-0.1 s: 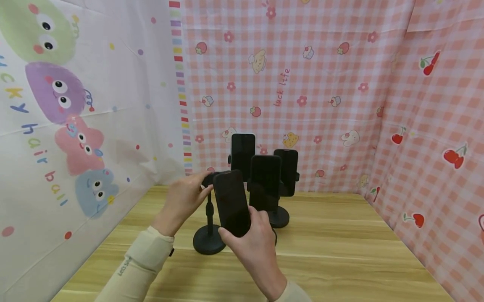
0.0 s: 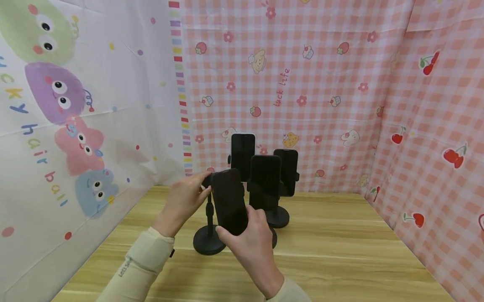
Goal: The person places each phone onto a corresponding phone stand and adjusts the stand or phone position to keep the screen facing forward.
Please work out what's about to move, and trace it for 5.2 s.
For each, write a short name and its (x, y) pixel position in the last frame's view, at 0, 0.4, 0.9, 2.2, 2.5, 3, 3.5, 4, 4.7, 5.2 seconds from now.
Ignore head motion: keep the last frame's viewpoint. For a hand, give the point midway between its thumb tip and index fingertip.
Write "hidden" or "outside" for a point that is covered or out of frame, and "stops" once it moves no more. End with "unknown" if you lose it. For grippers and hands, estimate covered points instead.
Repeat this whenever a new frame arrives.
black smartphone: (229, 202) (220, 193) (218, 183) (217, 176) stops
right hand: (230, 213) (220, 204) (219, 192) (218, 186) stops

